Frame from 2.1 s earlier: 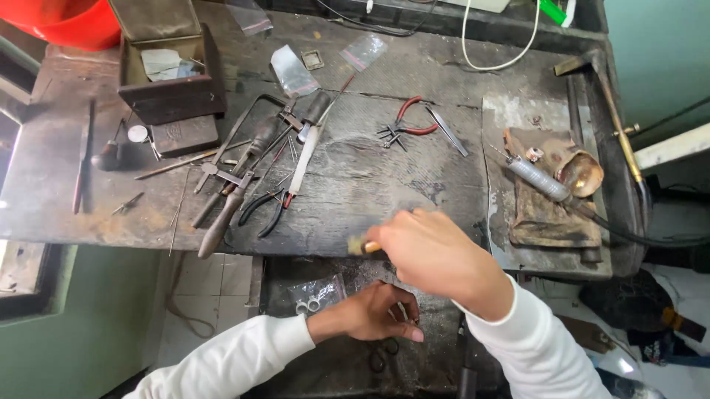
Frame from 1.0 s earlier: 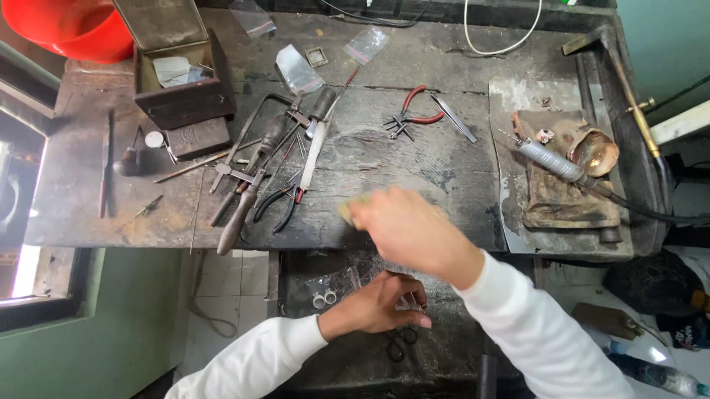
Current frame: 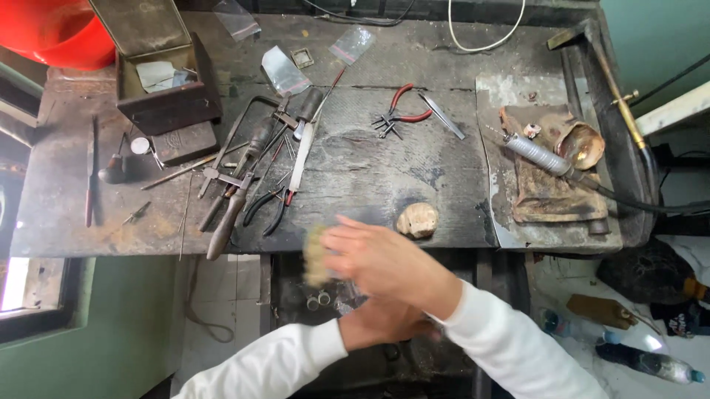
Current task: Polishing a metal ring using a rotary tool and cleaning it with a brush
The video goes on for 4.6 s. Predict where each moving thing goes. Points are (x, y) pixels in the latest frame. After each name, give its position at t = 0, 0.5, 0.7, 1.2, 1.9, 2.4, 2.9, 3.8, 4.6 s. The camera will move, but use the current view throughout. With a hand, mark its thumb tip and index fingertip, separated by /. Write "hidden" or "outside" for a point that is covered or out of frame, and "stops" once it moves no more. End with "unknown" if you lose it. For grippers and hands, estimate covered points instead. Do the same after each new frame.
yellow-handled bristle brush: (318, 255) (409, 306) (441, 259) (411, 284) (456, 258) (464, 248) (478, 232) (458, 223) (393, 95)
wide patterned silver ring: hidden hidden hidden hidden (387, 257) (401, 249) (403, 230) (408, 217) (391, 211)
left hand: (433, 327)/(441, 288) (363, 277)/(416, 276) (409, 306)/(411, 304) (396, 299)/(401, 292) (391, 271)/(390, 255) (412, 260)/(403, 236) (408, 238)/(411, 216) (419, 232)/(408, 207) (395, 215)/(381, 190)
right hand: (351, 268)/(339, 273) (409, 309)/(413, 284) (431, 274)/(434, 250) (428, 298)/(433, 271) (454, 274)/(468, 248) (469, 262)/(482, 236) (475, 247)/(497, 225) (469, 242)/(486, 217) (428, 114)/(436, 99)

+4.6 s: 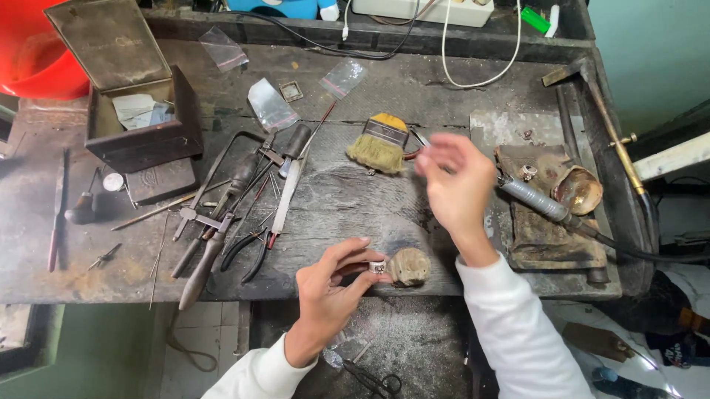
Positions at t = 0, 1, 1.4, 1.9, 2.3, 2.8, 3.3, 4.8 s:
wide patterned silver ring: (377, 267) (405, 282) (407, 282) (406, 279) (406, 280) (404, 278) (401, 281) (407, 280)
left hand: (382, 270)/(366, 245) (408, 298)/(404, 271) (408, 295)/(406, 271) (406, 293)/(400, 263) (406, 295)/(398, 263) (403, 291)/(394, 256) (405, 295)/(387, 249) (404, 291)/(391, 251)
right hand: (418, 158)/(427, 144) (414, 291)/(413, 280) (414, 290)/(413, 279) (413, 288)/(414, 276) (414, 287)/(415, 277) (412, 286)/(416, 276) (409, 284)/(411, 275) (413, 291)/(417, 281)

